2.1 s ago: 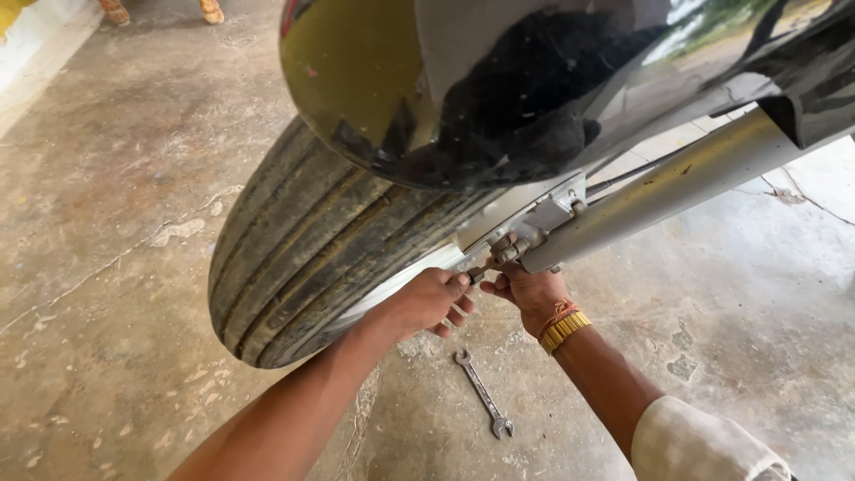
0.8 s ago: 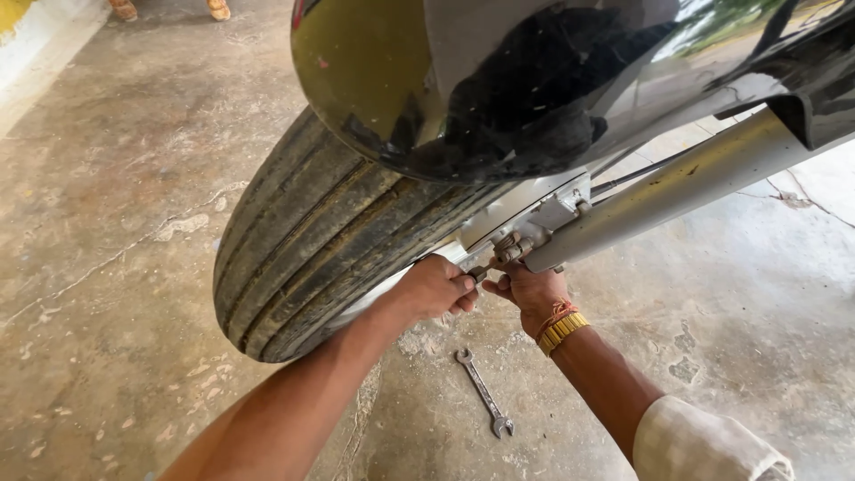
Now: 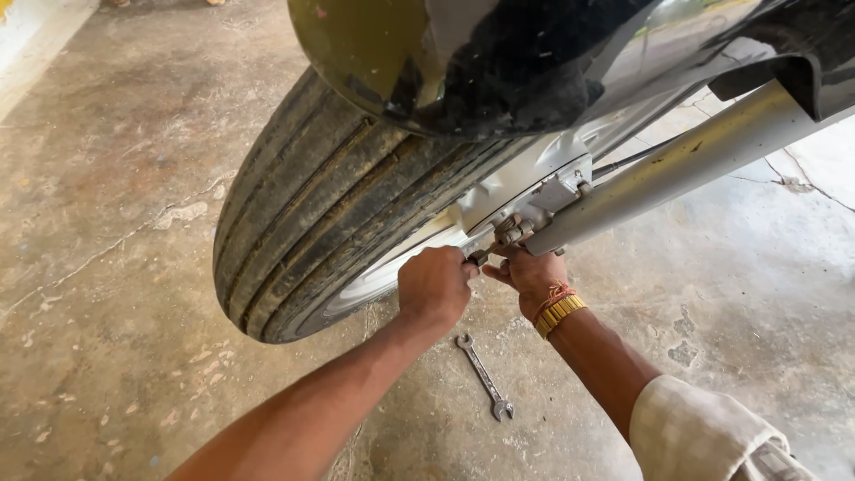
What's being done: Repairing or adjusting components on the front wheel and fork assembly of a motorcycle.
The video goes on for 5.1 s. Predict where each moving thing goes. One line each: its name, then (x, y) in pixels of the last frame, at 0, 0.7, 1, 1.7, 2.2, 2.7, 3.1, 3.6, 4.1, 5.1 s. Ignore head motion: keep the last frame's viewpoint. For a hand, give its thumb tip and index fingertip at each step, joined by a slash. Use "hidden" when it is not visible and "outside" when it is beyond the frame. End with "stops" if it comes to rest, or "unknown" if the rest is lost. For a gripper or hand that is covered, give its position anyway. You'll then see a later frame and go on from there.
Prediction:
left hand: (472, 271)/(457, 285) (479, 278)/(469, 287) (476, 279)/(452, 280) (472, 276)/(455, 276) (477, 282)/(466, 282) (478, 275)/(467, 281) (458, 269)/(452, 268) (476, 278)/(469, 292) (477, 275)/(464, 286) (472, 274)/(472, 281)

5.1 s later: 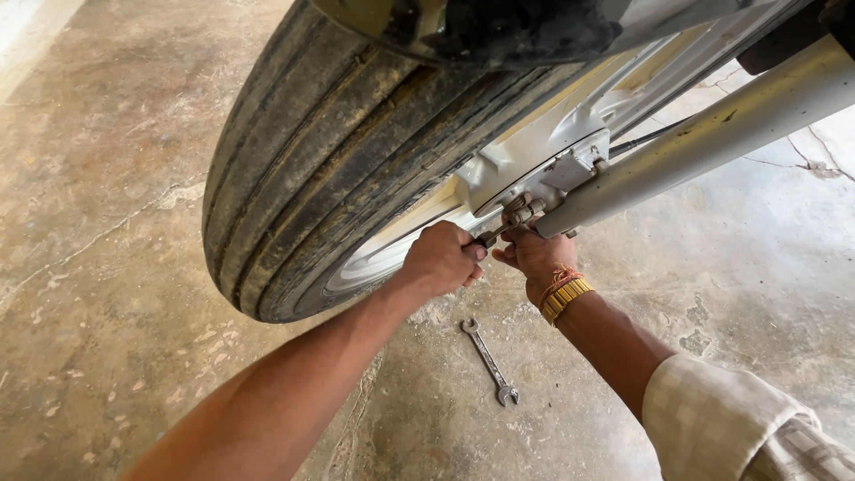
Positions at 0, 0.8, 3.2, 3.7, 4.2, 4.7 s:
left hand: (483, 250)/(483, 258) (488, 256)/(466, 254) (480, 255)/(458, 257) (463, 252)/(468, 261) (473, 248)/(458, 253) (475, 245)/(478, 254)
right hand: (506, 229)/(510, 229) (508, 223)/(513, 225) (487, 425)/(508, 405) (485, 358)/(499, 368) (502, 222)/(494, 220) (491, 224)/(480, 214)

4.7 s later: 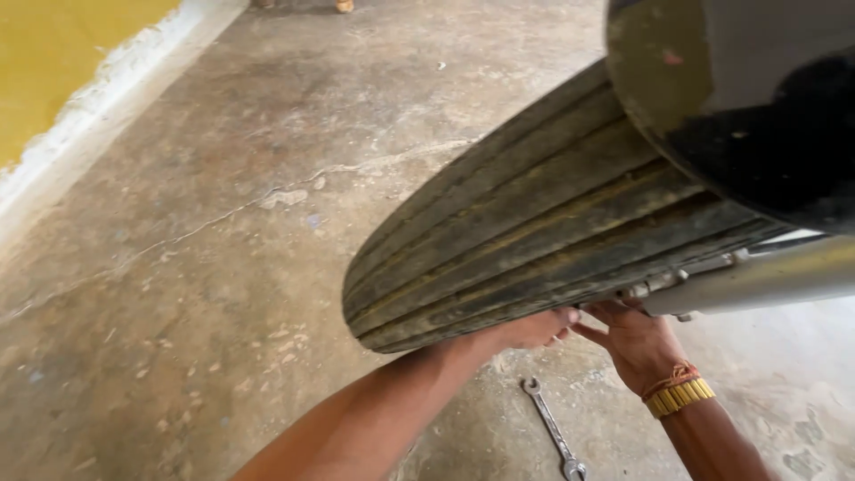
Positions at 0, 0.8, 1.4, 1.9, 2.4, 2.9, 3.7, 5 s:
left hand: (576, 306)/(575, 314) (574, 304)/(572, 312) (583, 324)/(565, 327) (580, 323)/(556, 327) (586, 325)/(567, 334) (572, 322)/(558, 324) (582, 303)/(592, 331) (588, 299)/(595, 326)
right hand: (601, 289)/(589, 275) (602, 291)/(599, 296) (601, 298)/(601, 302) (608, 295)/(599, 298) (605, 296)/(598, 301) (626, 318)/(607, 319) (617, 308)/(615, 301) (616, 302)/(616, 297)

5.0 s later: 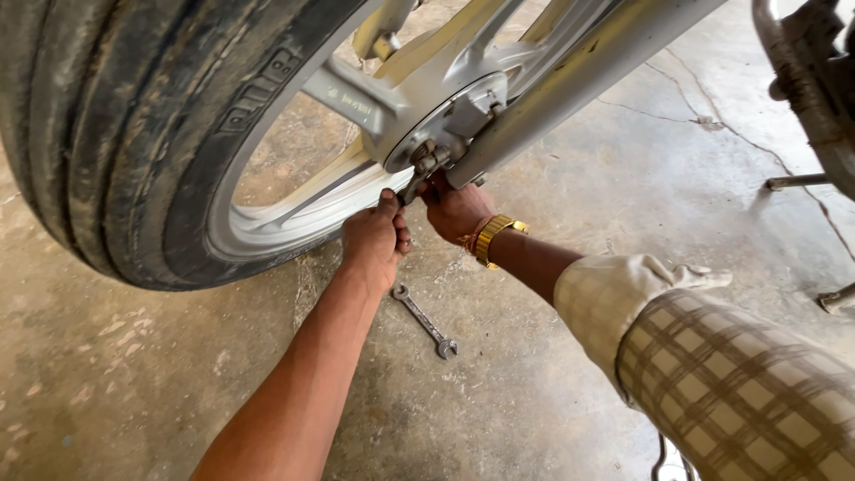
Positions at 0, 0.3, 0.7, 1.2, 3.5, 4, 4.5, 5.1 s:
small open-ended steel wrench: (423, 321) (423, 321) (423, 321) (423, 321) hidden (361, 306) (475, 275) (442, 260)
brake adjuster nut: (405, 196) (406, 198) (403, 198) (405, 200) (393, 216) stops

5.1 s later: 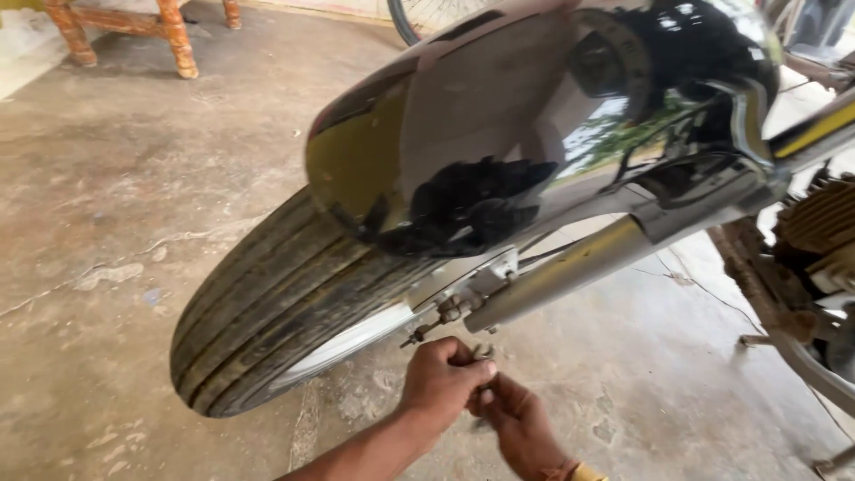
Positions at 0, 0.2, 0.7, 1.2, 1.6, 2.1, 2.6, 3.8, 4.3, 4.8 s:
small open-ended steel wrench: (481, 385) (472, 384) (466, 372) (478, 354) (472, 362) (481, 338) (555, 327) (577, 318) (536, 335) hidden
left hand: (490, 365)/(481, 374) (482, 369)/(479, 372) (474, 364)/(471, 358) (473, 363)/(476, 350) (472, 368)/(474, 354) (458, 346)/(460, 345) (487, 327)/(454, 306) (479, 332)/(468, 287) (473, 340)/(456, 311) (496, 387)/(477, 389)
right hand: (482, 397)/(471, 397) (468, 395)/(458, 400) (451, 388)/(441, 384) (474, 366)/(467, 363) (478, 363)/(470, 353) (471, 339)/(465, 344) (563, 309)/(542, 315) (596, 297)/(565, 310) (550, 328)/(531, 336) unknown

